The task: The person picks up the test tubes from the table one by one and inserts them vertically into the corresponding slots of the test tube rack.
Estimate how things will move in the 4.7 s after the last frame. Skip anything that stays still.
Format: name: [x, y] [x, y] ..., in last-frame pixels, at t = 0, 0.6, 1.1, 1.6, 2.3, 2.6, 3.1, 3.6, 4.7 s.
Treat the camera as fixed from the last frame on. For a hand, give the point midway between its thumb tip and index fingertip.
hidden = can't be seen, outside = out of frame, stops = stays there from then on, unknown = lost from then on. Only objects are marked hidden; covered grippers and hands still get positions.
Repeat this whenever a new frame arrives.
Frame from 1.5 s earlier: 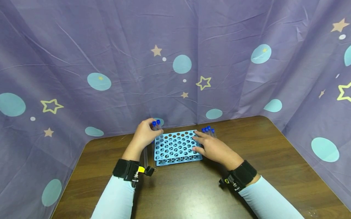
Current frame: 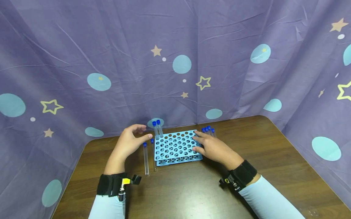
clear test tube with blue cap: [146, 159] [146, 159] [146, 160] [146, 159] [146, 159] [146, 159] [144, 159] [141, 154] [137, 146]
left hand: [145, 131] [139, 141] [144, 146] [144, 147] [140, 152] [141, 153] [141, 153] [138, 147] [133, 139]

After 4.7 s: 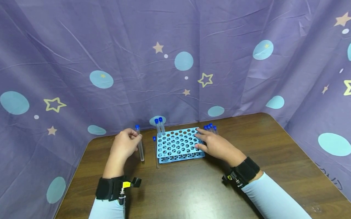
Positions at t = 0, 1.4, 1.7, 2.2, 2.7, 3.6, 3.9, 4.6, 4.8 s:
clear test tube with blue cap: [140, 144] [139, 131] [142, 129] [156, 126] [163, 126] [166, 126] stops
left hand: [136, 136] [132, 127] [136, 126] [150, 124] [158, 123] [162, 123] [162, 124] stops

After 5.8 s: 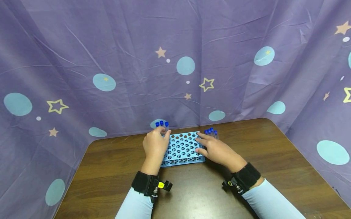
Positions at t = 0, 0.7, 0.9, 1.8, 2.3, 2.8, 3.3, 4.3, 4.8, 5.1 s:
left hand: [164, 130] [164, 131] [164, 131] [162, 132] [157, 134] [144, 140] [144, 148] [150, 150] stops

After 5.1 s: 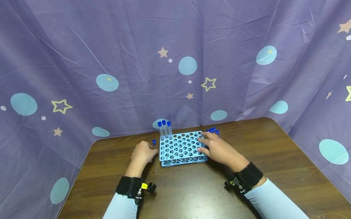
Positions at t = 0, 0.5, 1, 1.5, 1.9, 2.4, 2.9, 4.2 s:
clear test tube with blue cap: [155, 156] [152, 152] [149, 149] [147, 145] [146, 139] [146, 132] [151, 128] [173, 127]
left hand: [151, 152] [148, 148] [144, 144] [142, 141] [141, 135] [140, 130] [146, 126] [170, 126]

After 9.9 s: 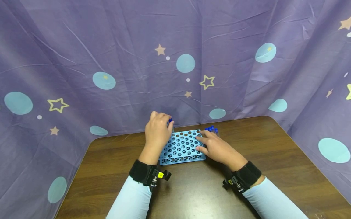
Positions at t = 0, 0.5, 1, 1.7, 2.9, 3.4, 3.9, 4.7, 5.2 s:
clear test tube with blue cap: [218, 135] [218, 135] [218, 135] [218, 135] [218, 135] [218, 135] [219, 139] [220, 144] [226, 144]
left hand: [168, 119] [165, 120] [153, 126] [150, 141] [158, 149] stops
right hand: [192, 143] [192, 142] [192, 142] [192, 143] [192, 143] [192, 143] [200, 138] [216, 139] [219, 142]

